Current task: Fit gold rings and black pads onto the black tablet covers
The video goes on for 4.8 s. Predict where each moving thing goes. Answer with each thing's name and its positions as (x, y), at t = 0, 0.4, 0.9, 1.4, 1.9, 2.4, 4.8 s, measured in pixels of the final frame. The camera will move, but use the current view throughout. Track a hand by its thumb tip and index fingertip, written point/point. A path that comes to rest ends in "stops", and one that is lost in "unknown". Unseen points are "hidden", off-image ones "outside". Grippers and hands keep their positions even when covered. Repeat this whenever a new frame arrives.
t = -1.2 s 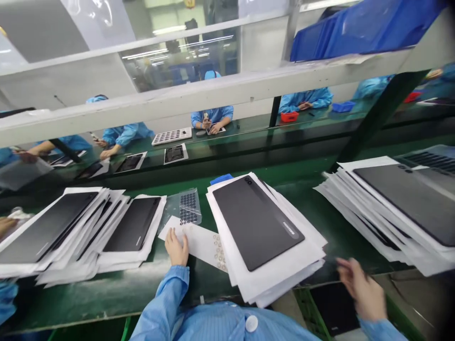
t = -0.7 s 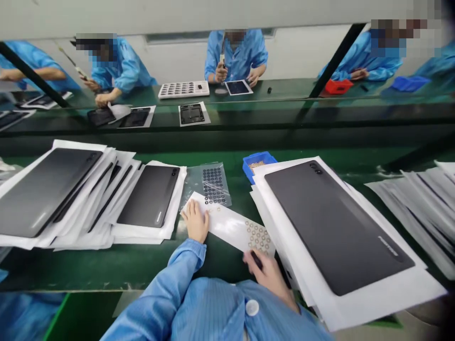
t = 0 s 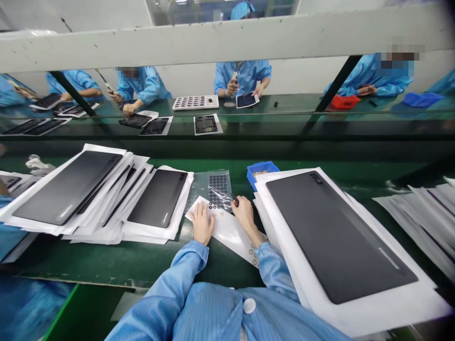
clear plastic sheet of black pads: (215, 189) (215, 189) (215, 189) (216, 189) (215, 191) (223, 183) (224, 190)
black tweezers: (233, 201) (221, 204) (230, 204) (231, 202) (230, 185) (245, 181) hidden
left hand: (214, 213)/(210, 204) (219, 204)/(214, 200) (203, 207)/(199, 202) (205, 184)/(200, 178) (207, 196)/(204, 187) (209, 216)/(203, 206) (217, 210)/(219, 199)
right hand: (230, 200)/(232, 199) (218, 206)/(218, 203) (226, 205)/(228, 201) (227, 203)/(230, 199) (224, 186)/(226, 184) (239, 179)/(237, 181) unknown

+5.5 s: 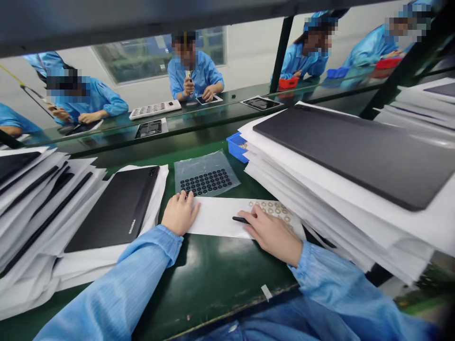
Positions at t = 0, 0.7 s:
black tweezers: (241, 220) (240, 236)
left hand: (197, 204)/(190, 193) (204, 199)/(201, 192)
right hand: (245, 226)/(239, 216) (244, 243)/(245, 228)

